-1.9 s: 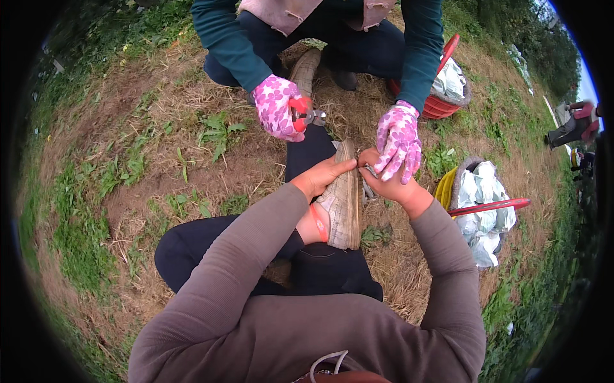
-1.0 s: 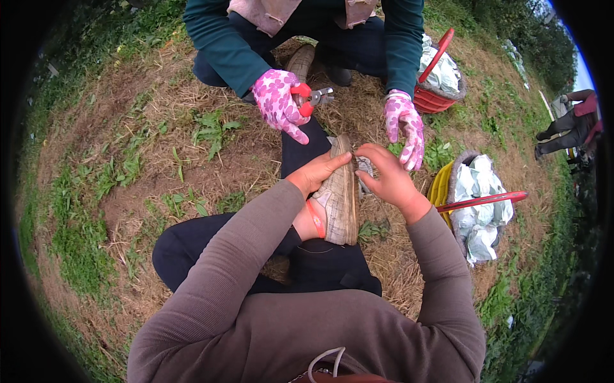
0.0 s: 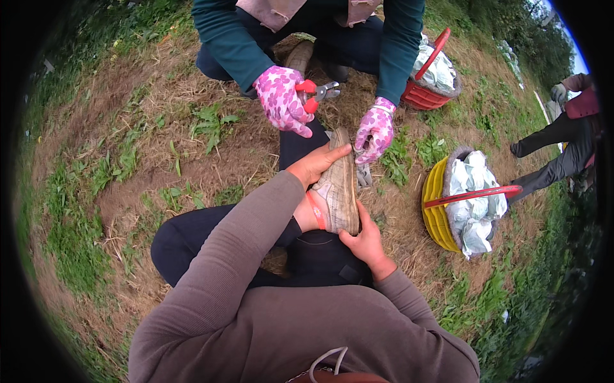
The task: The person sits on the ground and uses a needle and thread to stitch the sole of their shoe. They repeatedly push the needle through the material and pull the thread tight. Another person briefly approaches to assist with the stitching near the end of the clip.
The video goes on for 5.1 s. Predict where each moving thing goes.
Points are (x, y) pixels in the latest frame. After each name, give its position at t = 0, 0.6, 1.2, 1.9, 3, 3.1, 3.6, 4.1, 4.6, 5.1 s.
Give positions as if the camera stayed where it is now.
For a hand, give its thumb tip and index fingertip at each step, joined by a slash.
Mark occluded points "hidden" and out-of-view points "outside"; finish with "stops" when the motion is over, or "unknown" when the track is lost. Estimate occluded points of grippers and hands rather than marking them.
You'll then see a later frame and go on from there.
left hand: (350, 145)/(352, 146) (343, 143)/(354, 155) (340, 138)/(355, 148) (346, 140)/(358, 153) (347, 142)/(359, 156) (346, 141)/(360, 155) (347, 141)/(360, 157) (351, 141)/(361, 153) stops
right hand: (339, 231)/(359, 199) (334, 212)/(347, 192) (334, 196)/(330, 185) (335, 194)/(329, 179) (362, 156)/(356, 148) (361, 155)/(353, 147) (364, 151)/(342, 154) (350, 161)/(331, 154) (339, 187)/(326, 178) (342, 186)/(330, 178)

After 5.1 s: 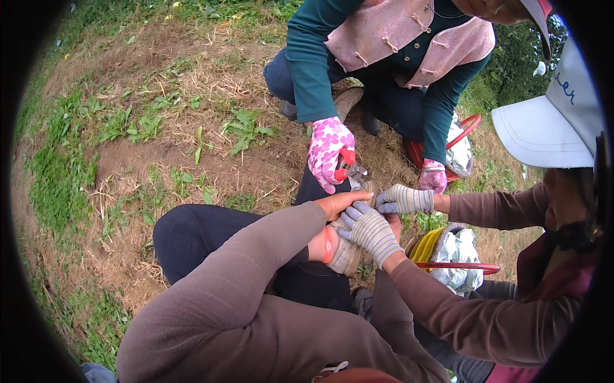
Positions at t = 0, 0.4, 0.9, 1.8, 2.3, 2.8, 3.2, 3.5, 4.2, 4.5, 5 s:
right hand: (352, 229)/(344, 220) (369, 218)/(348, 208) (367, 215)/(353, 210) (373, 211)/(358, 209) (368, 217)/(355, 211) (368, 213)/(354, 208) (372, 217)/(355, 208) (351, 234)/(350, 214) (373, 212)/(354, 205) (368, 224)/(360, 214) (390, 222)/(379, 214)

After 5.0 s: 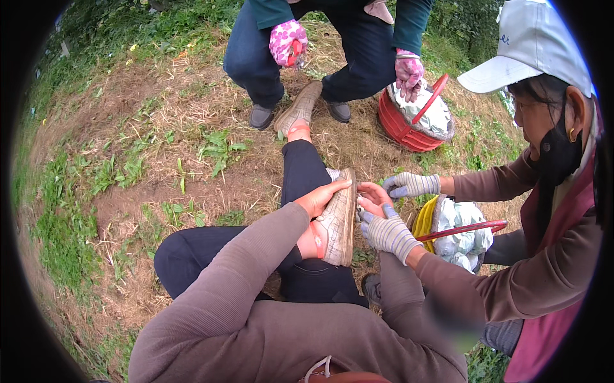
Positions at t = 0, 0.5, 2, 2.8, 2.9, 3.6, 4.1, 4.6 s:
right hand: (375, 203)/(362, 199) (415, 213)/(404, 210) (368, 303)/(366, 301) (350, 299)/(353, 296) (343, 299)/(348, 297) (347, 267)/(350, 261) (370, 211)/(374, 199) (361, 198)/(365, 187)

